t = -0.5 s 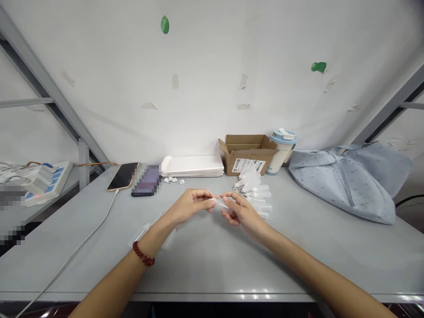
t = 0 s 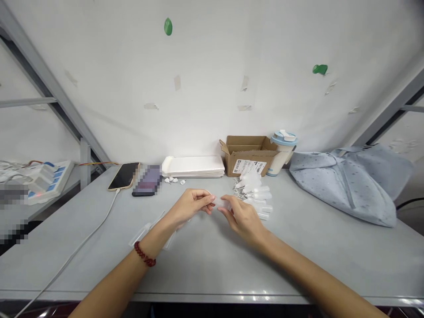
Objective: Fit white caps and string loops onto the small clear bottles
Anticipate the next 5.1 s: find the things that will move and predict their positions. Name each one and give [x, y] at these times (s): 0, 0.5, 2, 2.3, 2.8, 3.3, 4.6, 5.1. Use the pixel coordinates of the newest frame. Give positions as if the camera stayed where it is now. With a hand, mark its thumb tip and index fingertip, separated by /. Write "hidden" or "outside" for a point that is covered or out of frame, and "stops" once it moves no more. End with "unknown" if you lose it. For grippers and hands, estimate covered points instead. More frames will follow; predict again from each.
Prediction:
small clear bottle: [170, 238] [170, 238] [170, 238] [170, 238] [170, 238] [170, 238] [196, 224] [220, 205]
small white cap: [183, 182] [183, 182] [183, 182] [183, 182] [184, 183] [185, 184] [196, 183] [204, 189]
left hand: [216, 196]/[216, 204] [218, 197]/[218, 207] [219, 200]/[214, 216] [220, 206]/[214, 218] [179, 189]/[188, 182] [181, 189]/[187, 190] [188, 193]/[200, 185] [193, 193]/[198, 196]
right hand: [221, 208]/[220, 201] [224, 200]/[221, 203] [226, 198]/[231, 214] [224, 198]/[230, 216] [240, 192]/[242, 196] [234, 200]/[232, 200] [195, 240]/[196, 238] [220, 220]/[217, 220]

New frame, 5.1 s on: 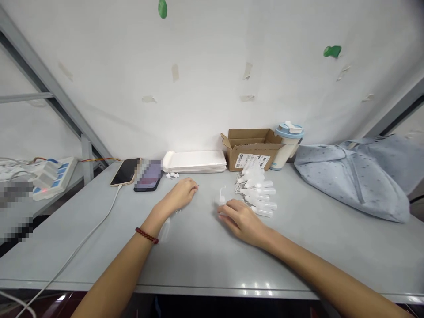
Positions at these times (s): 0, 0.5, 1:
small white cap: [206, 184] [220, 193] [220, 195]
left hand: [195, 188]/[200, 191] [220, 192]/[222, 188] [222, 193]/[225, 191]

